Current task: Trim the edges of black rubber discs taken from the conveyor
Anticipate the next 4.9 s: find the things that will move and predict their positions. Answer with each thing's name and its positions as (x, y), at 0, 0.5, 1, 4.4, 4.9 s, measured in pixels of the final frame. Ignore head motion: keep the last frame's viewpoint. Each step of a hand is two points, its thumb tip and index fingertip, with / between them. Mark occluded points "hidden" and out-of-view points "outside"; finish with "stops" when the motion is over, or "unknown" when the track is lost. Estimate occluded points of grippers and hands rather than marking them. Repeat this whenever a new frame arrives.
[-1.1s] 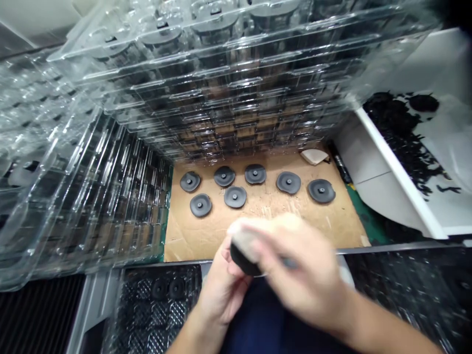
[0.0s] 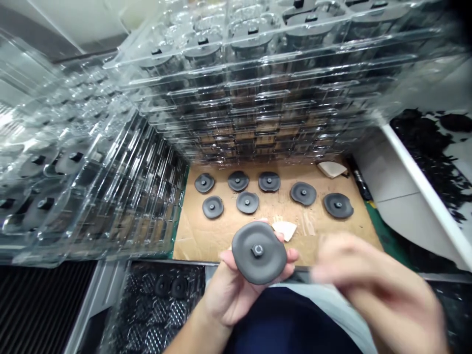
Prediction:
black rubber disc: (259, 253) (245, 236) (250, 250) hidden hidden
left hand: (230, 247)/(263, 225) (260, 255)/(216, 202) (267, 266)/(217, 213) unknown

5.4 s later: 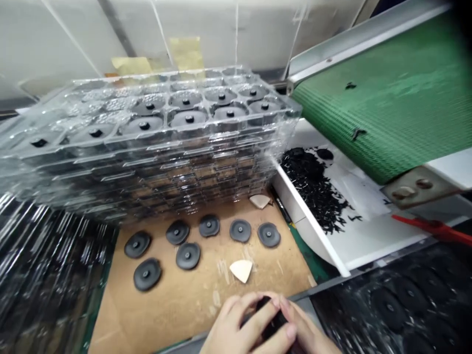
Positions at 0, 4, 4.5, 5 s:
white triangular sponge: (241, 270) outside (164, 323) (173, 294)
black rubber disc: (271, 318) hidden outside (183, 327)
right hand: (281, 298)/(249, 301) outside/(164, 353) (185, 325)/(168, 338) (189, 303)/(167, 305)

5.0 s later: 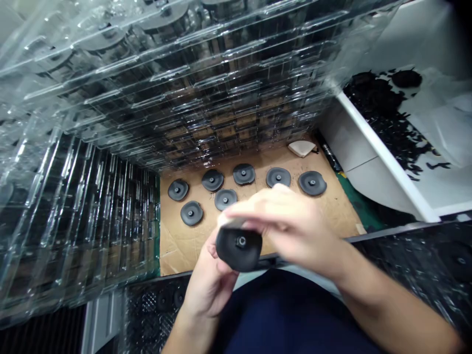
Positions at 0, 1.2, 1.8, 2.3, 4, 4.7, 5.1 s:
white triangular sponge: (225, 219) (245, 264) (259, 214) (225, 277) hidden (275, 226) (226, 266)
black rubber disc: (239, 246) (272, 288) (232, 264) (235, 257) hidden (241, 266) (237, 241)
left hand: (233, 254)/(236, 215) (274, 295)/(270, 233) (224, 280)/(236, 230) (225, 262)/(238, 228) unknown
right hand: (250, 223)/(226, 224) (262, 277)/(235, 269) (268, 217)/(251, 211) (260, 265)/(223, 275) (239, 249)/(220, 258) (280, 223)/(271, 216) (262, 277)/(237, 268)

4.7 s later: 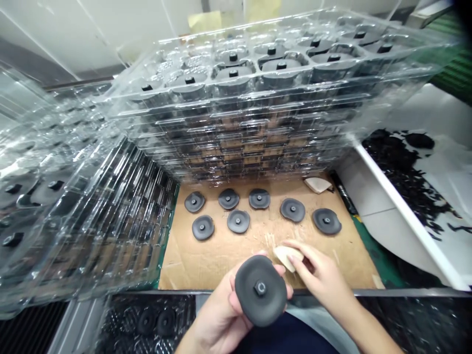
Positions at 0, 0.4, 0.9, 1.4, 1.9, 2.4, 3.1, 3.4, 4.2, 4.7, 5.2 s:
white triangular sponge: (287, 257) (248, 286) (268, 276) (282, 244) (252, 293) (277, 238) (276, 262) (276, 260) (277, 264) (254, 287) (271, 260)
black rubber disc: (260, 290) (255, 263) (244, 254) (251, 258) (249, 274) (251, 283) (248, 317) (247, 353) (235, 334) (261, 308) (269, 281)
left hand: (259, 298)/(270, 263) (246, 265)/(253, 239) (236, 266)/(235, 231) (247, 270)/(247, 235) (250, 283)/(253, 245) (247, 291)/(255, 253) (224, 335)/(250, 274) outside/(237, 291) outside/(237, 278) (267, 323)/(271, 268) (267, 267)/(284, 244)
right hand: (293, 255)/(284, 245) (283, 305)/(259, 290) (279, 277)/(259, 270) (285, 256)/(270, 234) (267, 287)/(244, 283) (284, 238)/(268, 231) (281, 263)/(273, 253) (278, 263)/(274, 253) (277, 265)/(271, 252) (269, 298)/(230, 299) (279, 263)/(246, 270)

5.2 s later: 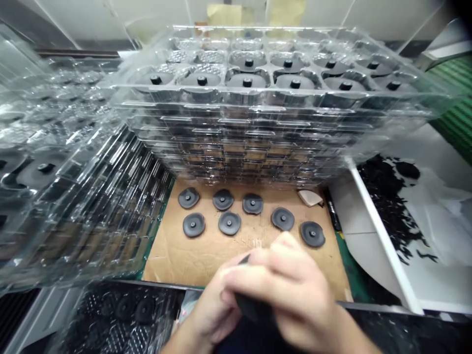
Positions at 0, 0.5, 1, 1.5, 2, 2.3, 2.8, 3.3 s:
white triangular sponge: (258, 269) (266, 255) (192, 266) (238, 265) (268, 263) (257, 251) stops
black rubber disc: (254, 293) (233, 260) (217, 260) (223, 316) (231, 303) (232, 289) (245, 284) (243, 316)
left hand: (254, 281)/(272, 258) (222, 266)/(236, 239) (202, 292)/(224, 248) (224, 300)/(245, 286) (211, 288)/(249, 276) (207, 271)/(249, 272) (260, 316)/(210, 246) outside/(230, 244)
right hand: (267, 281)/(235, 282) (266, 257)/(258, 248) (214, 288)/(192, 270) (220, 307)/(198, 310) (269, 255)/(259, 250) (269, 260)/(260, 249) (274, 290)/(271, 272) (252, 332)/(247, 326)

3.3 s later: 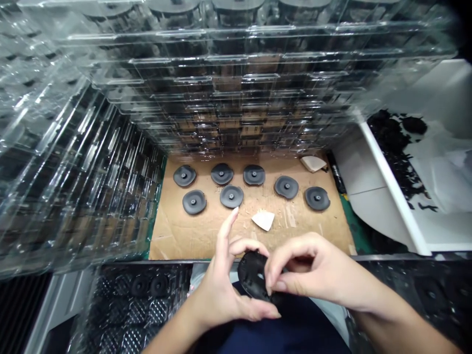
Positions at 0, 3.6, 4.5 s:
black rubber disc: hidden (340, 273) (312, 245)
left hand: (282, 329)/(234, 212) (287, 299)/(275, 238) (298, 255)/(299, 208)
right hand: (267, 290)/(261, 285) (312, 304)/(348, 241) (333, 277)/(341, 224)

